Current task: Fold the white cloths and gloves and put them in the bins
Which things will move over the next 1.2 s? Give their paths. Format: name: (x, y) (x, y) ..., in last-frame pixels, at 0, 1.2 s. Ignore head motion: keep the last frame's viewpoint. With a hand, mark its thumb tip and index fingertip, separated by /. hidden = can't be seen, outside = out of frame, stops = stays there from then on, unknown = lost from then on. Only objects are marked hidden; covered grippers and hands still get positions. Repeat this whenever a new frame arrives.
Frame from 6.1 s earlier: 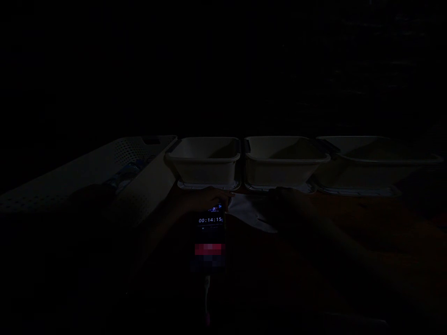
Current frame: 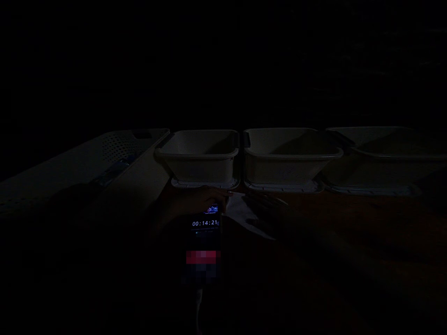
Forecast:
right hand: (256, 221)/(246, 201) (251, 229)/(239, 208)

